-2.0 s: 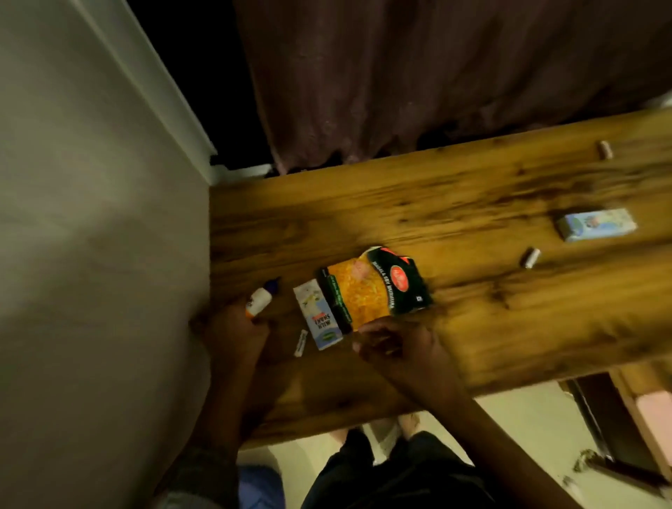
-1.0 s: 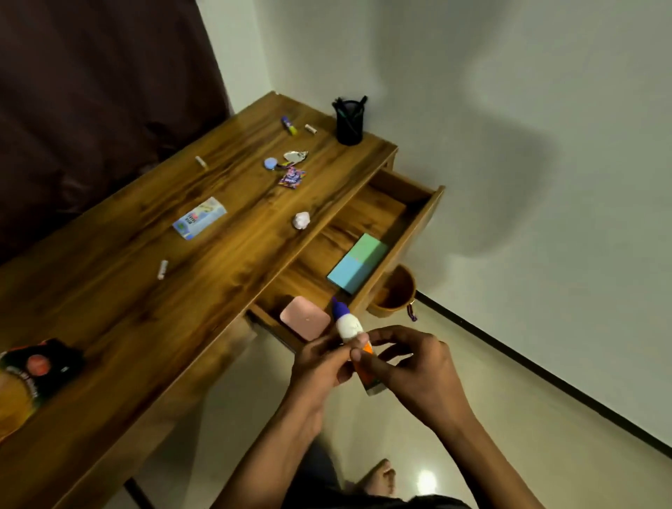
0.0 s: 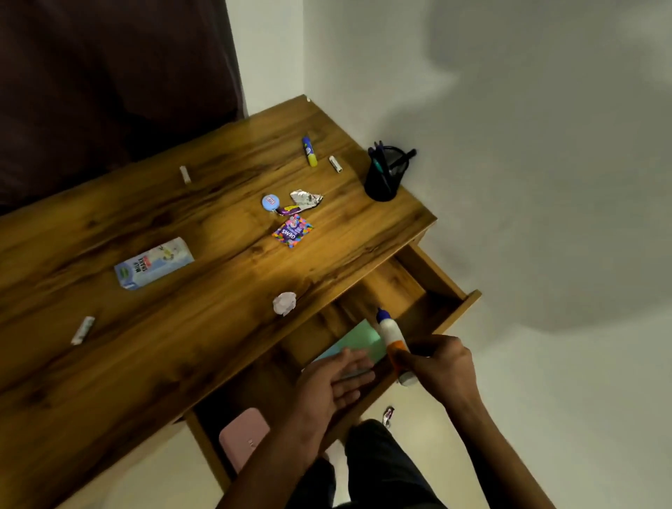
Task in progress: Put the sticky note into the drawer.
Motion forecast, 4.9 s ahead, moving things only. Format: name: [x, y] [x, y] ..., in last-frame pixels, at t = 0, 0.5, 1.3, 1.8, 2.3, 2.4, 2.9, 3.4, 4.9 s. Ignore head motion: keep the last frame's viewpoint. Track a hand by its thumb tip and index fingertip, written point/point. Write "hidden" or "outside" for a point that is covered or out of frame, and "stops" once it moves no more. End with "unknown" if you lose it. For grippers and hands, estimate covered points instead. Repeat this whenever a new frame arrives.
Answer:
white glue bottle with blue cap: [395, 344] [384, 306] [376, 314] stops
blue and yellow glue stick: [310, 151] [310, 151] [310, 151] [310, 151] [309, 141] [307, 143] [291, 159] [397, 283] hidden
left hand: [347, 355]/[367, 360] [325, 324]/[343, 323] [342, 310]/[349, 307] [347, 309]/[354, 308] [313, 341]/[331, 339] [315, 344]/[331, 344] [325, 340]/[331, 336] [340, 321]/[347, 320] [292, 430]/[245, 414]
right hand: [394, 348]/[406, 348] [385, 310]/[393, 304] [378, 326]/[384, 312] [353, 229]/[357, 230] [309, 145]/[317, 147] [309, 146]/[316, 142] [294, 165]/[295, 162] [394, 297]/[396, 293] [392, 337]/[386, 324]

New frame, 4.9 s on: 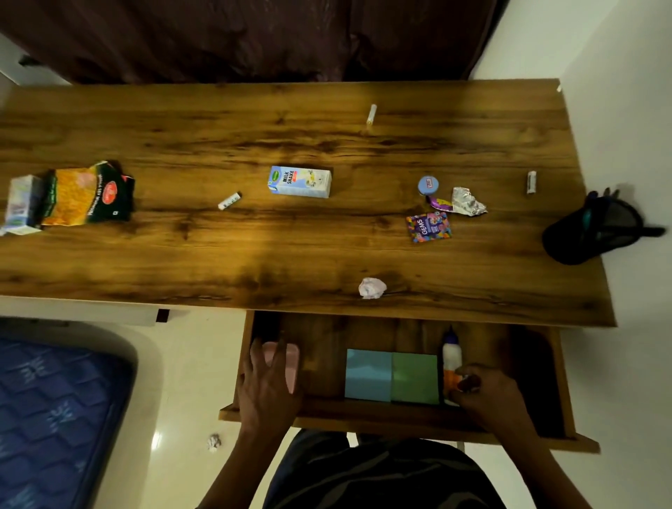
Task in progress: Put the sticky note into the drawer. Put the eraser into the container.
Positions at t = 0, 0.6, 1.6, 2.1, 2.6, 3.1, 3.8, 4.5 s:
wooden drawer: [404, 378] [404, 378] [395, 379] [397, 363] [400, 330] [398, 324] hidden hidden
pink container lid: [281, 363] [304, 284] [314, 248] [314, 248] [314, 248] [314, 248] [315, 249] [304, 253]
left hand: [306, 389]/[284, 346] [310, 317]/[279, 233] [265, 403]/[284, 429] [231, 365]/[297, 375] [239, 311]/[306, 322] [246, 297]/[302, 309] [317, 302]/[270, 266] [312, 263]/[304, 238]
right hand: [449, 399]/[453, 381] [447, 403]/[460, 388] [461, 426]/[482, 443] [534, 387]/[472, 373] [535, 320]/[476, 317] [515, 300]/[468, 306] [341, 289]/[345, 246] [306, 263]/[303, 227]

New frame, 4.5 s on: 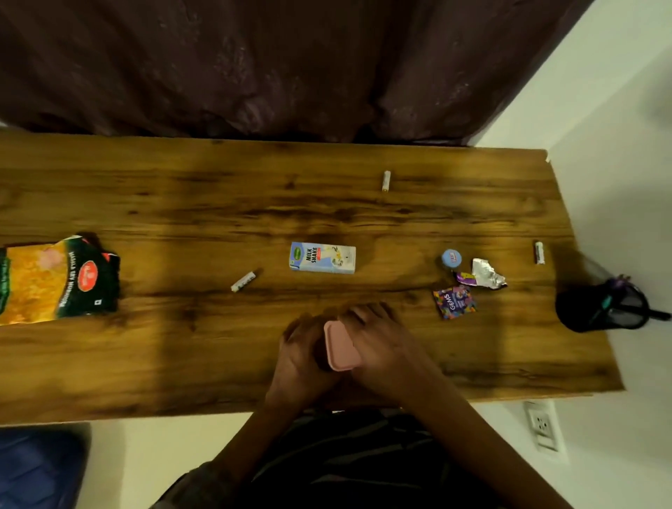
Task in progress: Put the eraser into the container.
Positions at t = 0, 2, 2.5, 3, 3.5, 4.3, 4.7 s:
pink container lid: [342, 345] [426, 316] stops
clear plastic container: hidden [362, 333] [364, 326] [347, 321] [364, 324] [361, 322] [356, 324]
small white battery: [539, 252] [538, 245] [447, 268] [342, 317] [339, 331] stops
small white battery: [386, 180] [386, 180] [386, 180] [386, 180] [386, 180] [376, 217] [362, 313]
left hand: [353, 357]/[336, 324] [360, 366]/[335, 332] [355, 347]/[344, 305] [355, 344]/[340, 310] [353, 343]/[340, 312] [354, 346]/[338, 309] [353, 345]/[336, 315]
right hand: [354, 365]/[342, 320] [544, 248]/[547, 248] [448, 276]/[451, 254] [340, 321]/[342, 317] [368, 255]/[367, 249] [378, 228]/[378, 217] [364, 324]/[364, 316]

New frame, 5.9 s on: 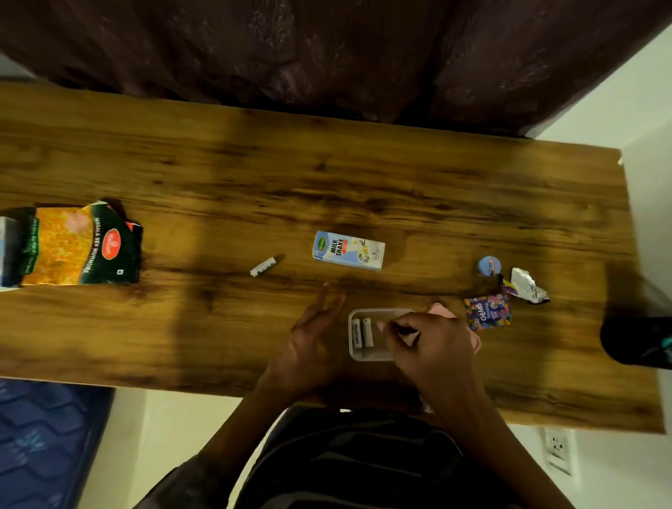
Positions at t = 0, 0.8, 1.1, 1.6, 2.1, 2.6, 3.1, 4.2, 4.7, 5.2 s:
small white battery: [264, 267] [331, 297] [388, 333] [393, 332] [377, 328] stops
small white battery: hidden hidden hidden hidden hidden outside outside hidden [20, 303] [199, 312]
left hand: [340, 357]/[338, 296] [331, 304]/[331, 287] [388, 339]/[384, 323] [331, 319]/[331, 308] [321, 334]/[323, 323] [299, 338]/[298, 328] unknown
right hand: [386, 324]/[393, 335] [388, 331]/[393, 301] [385, 351]/[389, 338] [380, 335]/[384, 326] [381, 332]/[377, 327] [378, 342]/[378, 319] unknown

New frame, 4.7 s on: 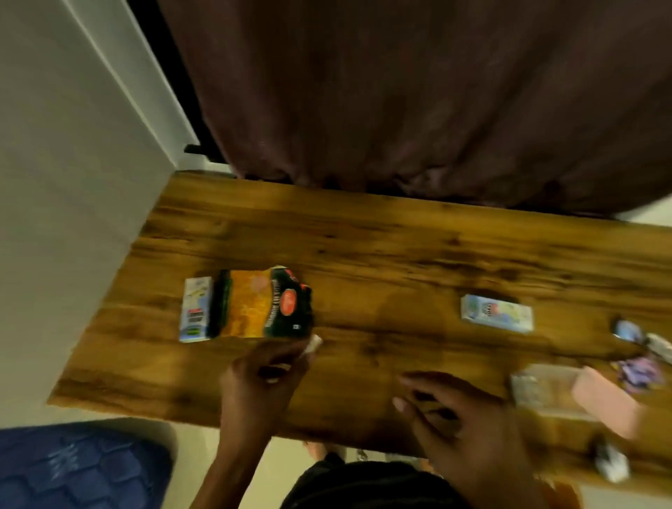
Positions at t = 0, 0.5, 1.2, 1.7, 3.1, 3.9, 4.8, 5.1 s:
pink container lid: [607, 402] [607, 402] [607, 402] [607, 402] [592, 391] [589, 407] [569, 402] [566, 402]
clear plastic container: [551, 391] [551, 391] [551, 391] [551, 391] [561, 389] [527, 398] hidden hidden
small white battery: [312, 345] [439, 360] [594, 378] [561, 387] [566, 393] hidden hidden hidden
left hand: [313, 363]/[309, 347] outside/[594, 453] [597, 464]/[572, 427] [532, 445]/[515, 411] [576, 438]/[524, 357] [548, 419]/[532, 371] [515, 388]/[523, 390] [531, 398]/[528, 394]
right hand: [398, 408]/[402, 383] outside/[628, 504] [586, 388]/[584, 375] [562, 389]/[562, 384] [603, 408]/[609, 375] [591, 430]/[618, 357] [622, 396]/[623, 386] [596, 406]/[594, 402]

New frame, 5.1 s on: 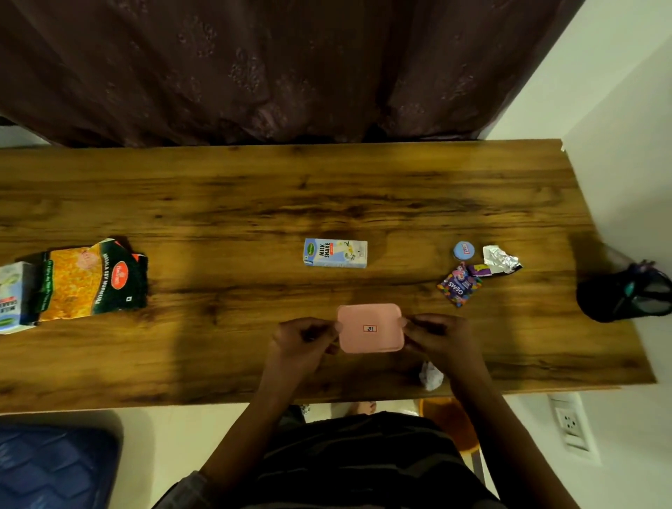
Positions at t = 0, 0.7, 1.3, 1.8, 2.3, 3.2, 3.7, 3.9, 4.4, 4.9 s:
left hand: [338, 329]/[337, 326] [337, 329]/[335, 328] [354, 358]/[330, 328] [347, 317]/[342, 321] [346, 330]/[341, 331] [344, 285]/[341, 293] [343, 283]/[343, 293] [337, 290]/[337, 298] [326, 325]/[322, 329] [340, 301]/[333, 316]
right hand: [401, 326]/[401, 322] [398, 324]/[399, 320] [398, 301]/[403, 302] [391, 330]/[394, 327] [385, 323]/[388, 325] [378, 289]/[382, 313] [381, 288]/[385, 315] [390, 293]/[391, 320] [376, 321]/[390, 321] [387, 289]/[386, 317]

